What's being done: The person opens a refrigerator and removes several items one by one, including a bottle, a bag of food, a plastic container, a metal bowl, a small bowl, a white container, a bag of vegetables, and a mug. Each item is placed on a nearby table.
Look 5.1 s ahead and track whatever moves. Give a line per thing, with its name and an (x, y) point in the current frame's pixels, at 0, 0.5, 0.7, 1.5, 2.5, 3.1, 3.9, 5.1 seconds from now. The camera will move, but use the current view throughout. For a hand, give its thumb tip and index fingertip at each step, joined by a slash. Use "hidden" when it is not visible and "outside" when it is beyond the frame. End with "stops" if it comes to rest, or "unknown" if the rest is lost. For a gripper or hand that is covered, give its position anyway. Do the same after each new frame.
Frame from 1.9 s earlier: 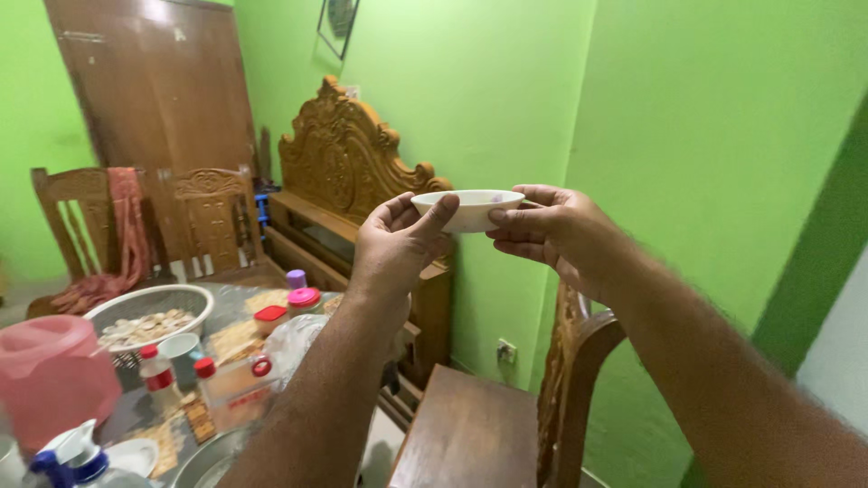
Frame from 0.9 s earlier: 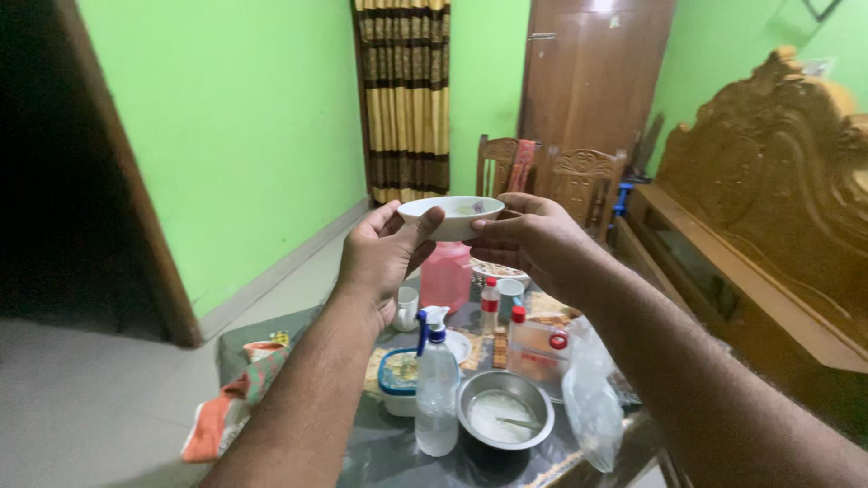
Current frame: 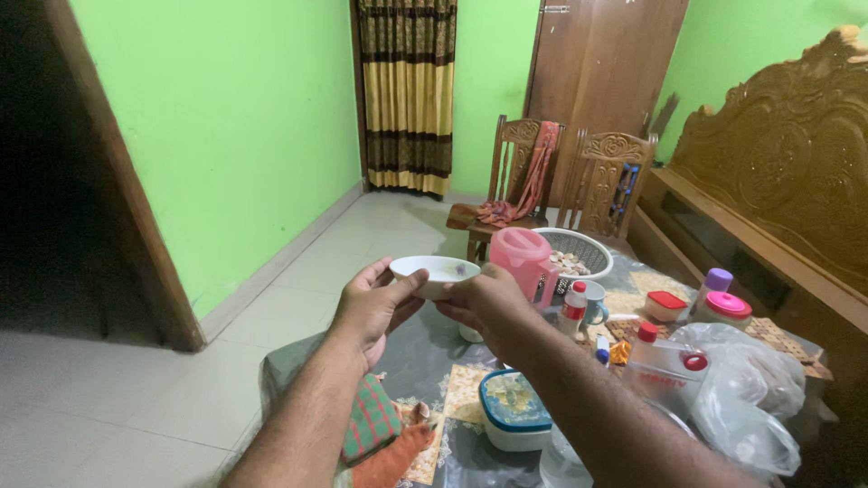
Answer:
small white bowl: (434, 274) (437, 327) (444, 340) (449, 361) (455, 363) (479, 381) hidden hidden
left hand: (419, 274)/(394, 260) (430, 337)/(416, 320) (440, 353)/(429, 336) (449, 381)/(443, 367) (453, 365)/(437, 350) (562, 386)/(552, 378) outside unknown
right hand: (450, 285)/(454, 274) (444, 345)/(446, 331) (450, 361)/(457, 344) (455, 384)/(462, 375) (483, 384)/(492, 379) (611, 391)/(607, 381) unknown

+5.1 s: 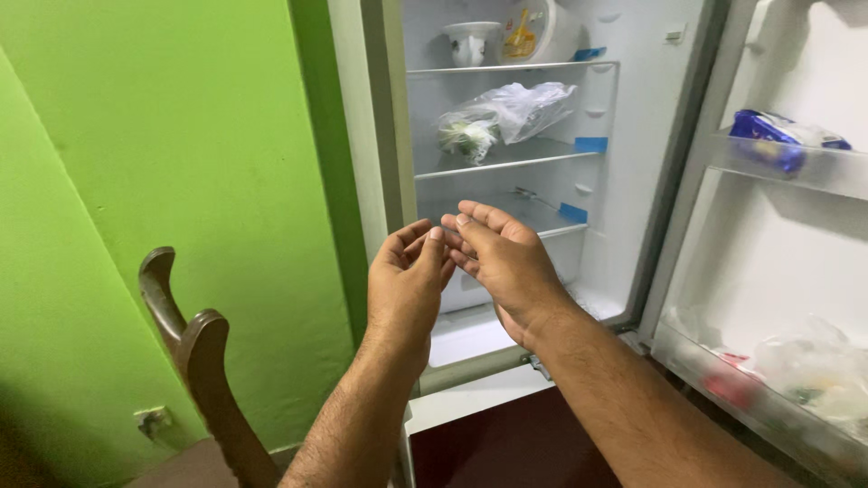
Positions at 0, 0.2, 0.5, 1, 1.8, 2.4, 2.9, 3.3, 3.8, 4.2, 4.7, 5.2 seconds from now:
white plastic container with yellow-printed lid: (540, 31) (540, 31) (540, 31) (540, 31) (540, 31) (540, 31) (540, 31) (527, 7) (530, 6) outside outside outside
left hand: (433, 230)/(432, 225) (457, 227)/(454, 221) (486, 211)/(479, 208) (522, 160)/(509, 161) (532, 129)/(514, 127) (540, 58)/(538, 61) (535, 21)/(531, 15) (527, 26)/(523, 16) (526, 26)/(521, 9) (545, 39)/outside (548, 52)/outside (551, 41)/outside
right hand: (468, 218)/(464, 207) (491, 214)/(485, 204) (520, 198)/(512, 191) (553, 145)/(539, 140) (554, 117)/(544, 111) (547, 49)/(543, 41) (548, 14)/(556, 3) (531, 15)/(549, 4) (527, 21)/(543, 9) outside outside (545, 1)/outside

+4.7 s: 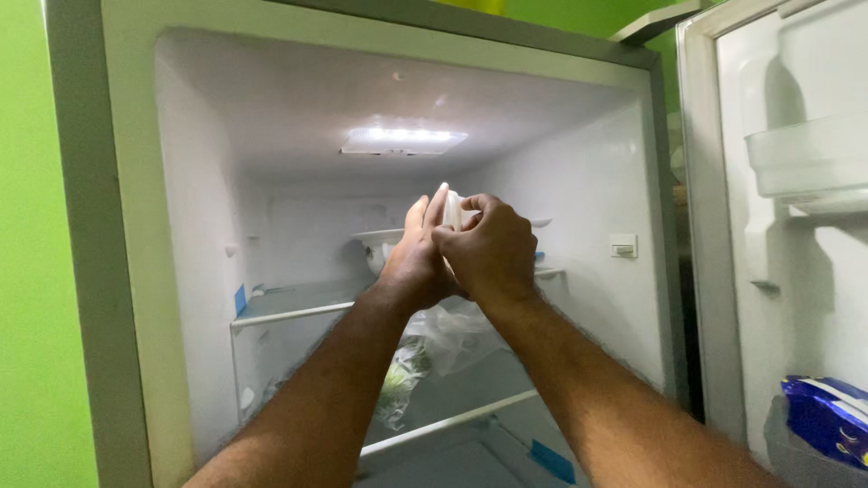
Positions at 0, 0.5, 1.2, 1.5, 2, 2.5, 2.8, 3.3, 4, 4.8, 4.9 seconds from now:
white plastic container with yellow-printed lid: (458, 217) (467, 227) (505, 268) (502, 339) outside outside hidden hidden hidden hidden hidden
left hand: (484, 296)/(439, 184) (485, 283)/(449, 185) (511, 352)/(475, 207) (497, 443)/(476, 297) outside unknown
right hand: (440, 230)/(468, 205) (461, 239)/(489, 216) (579, 226)/(544, 229) (598, 272)/(568, 297) (544, 421)/(481, 406) outside unknown

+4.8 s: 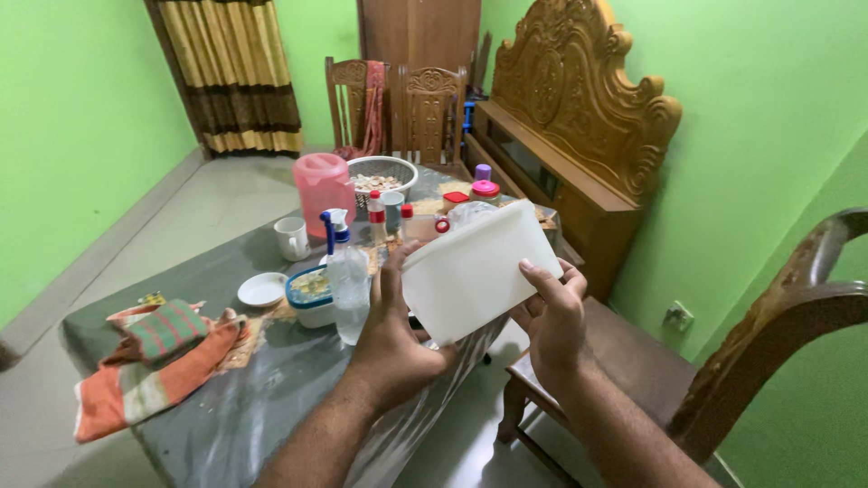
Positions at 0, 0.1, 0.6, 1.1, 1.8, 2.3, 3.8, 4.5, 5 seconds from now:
white plastic container with yellow-printed lid: (477, 272) (454, 284) (317, 362) (267, 355) (269, 256) (304, 255) (311, 277) hidden hidden
left hand: (457, 340)/(418, 240) (429, 353)/(396, 248) (296, 415)/(269, 325) (274, 386)/(224, 316) (287, 285)/(236, 251) (326, 290)/(285, 260) (484, 343)/(455, 338) outside/(842, 406) outside
right hand: (532, 263)/(552, 257) (520, 261)/(518, 257) (397, 309)/(373, 321) (340, 324)/(345, 337) (317, 261)/(329, 259) (325, 291)/(340, 282) (532, 306)/(527, 307) outside outside

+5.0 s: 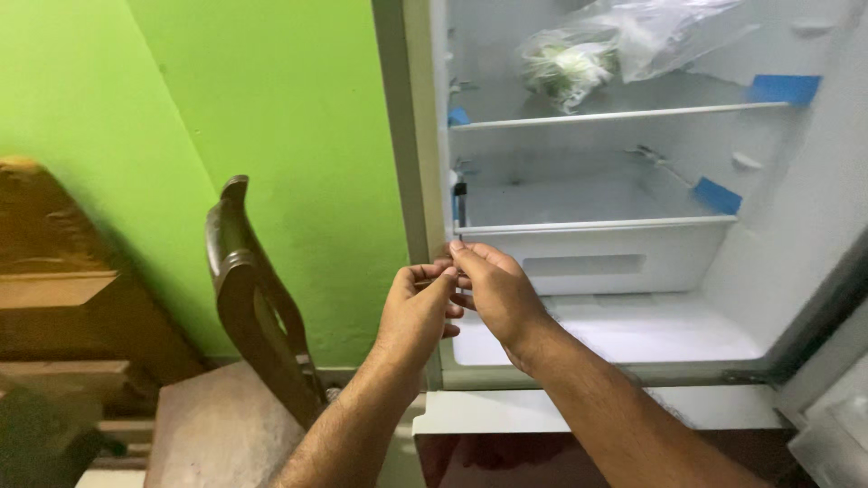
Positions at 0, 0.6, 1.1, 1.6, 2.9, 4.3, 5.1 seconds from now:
plastic bag of green vegetables: (617, 47) (617, 47) (617, 47) (617, 47) (614, 24) (598, 55) (605, 69)
left hand: (451, 271)/(445, 274) (524, 235)/(531, 244) (560, 210)/(565, 219) (585, 155)/(582, 164) (610, 64)/(569, 23) (608, 57)/(557, 62) (619, 67)/(559, 81)
right hand: (458, 243)/(442, 269) (536, 219)/(518, 227) (584, 193)/(561, 201) (606, 137)/(579, 148) (621, 50)/(631, 3) (616, 39)/(625, 56) (629, 17)/(633, 33)

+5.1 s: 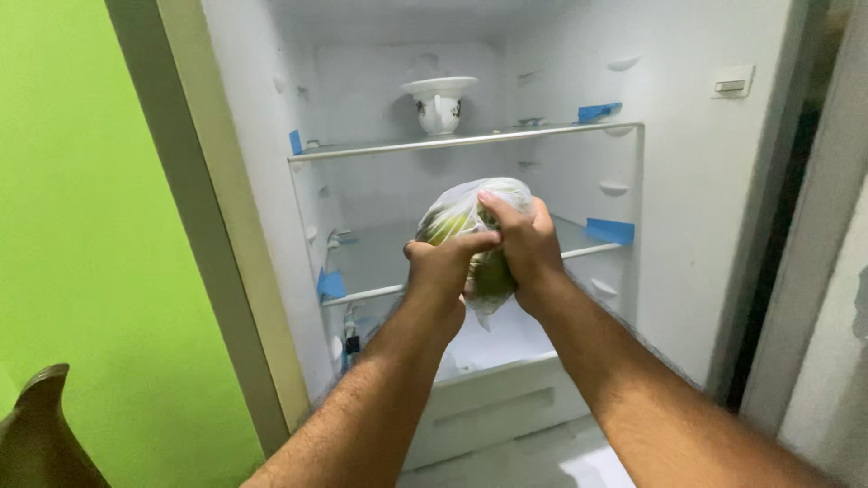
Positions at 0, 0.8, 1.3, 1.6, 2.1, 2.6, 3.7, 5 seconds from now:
plastic bag of green vegetables: (477, 240) (477, 366) outside outside outside outside hidden hidden
left hand: (492, 235)/(437, 242) (475, 351)/(431, 312) (435, 435)/(413, 416) outside/(423, 462) outside outside unknown
right hand: (489, 194)/(497, 200) (542, 319)/(514, 300) (514, 406)/(496, 386) (527, 443)/(460, 429) outside unknown

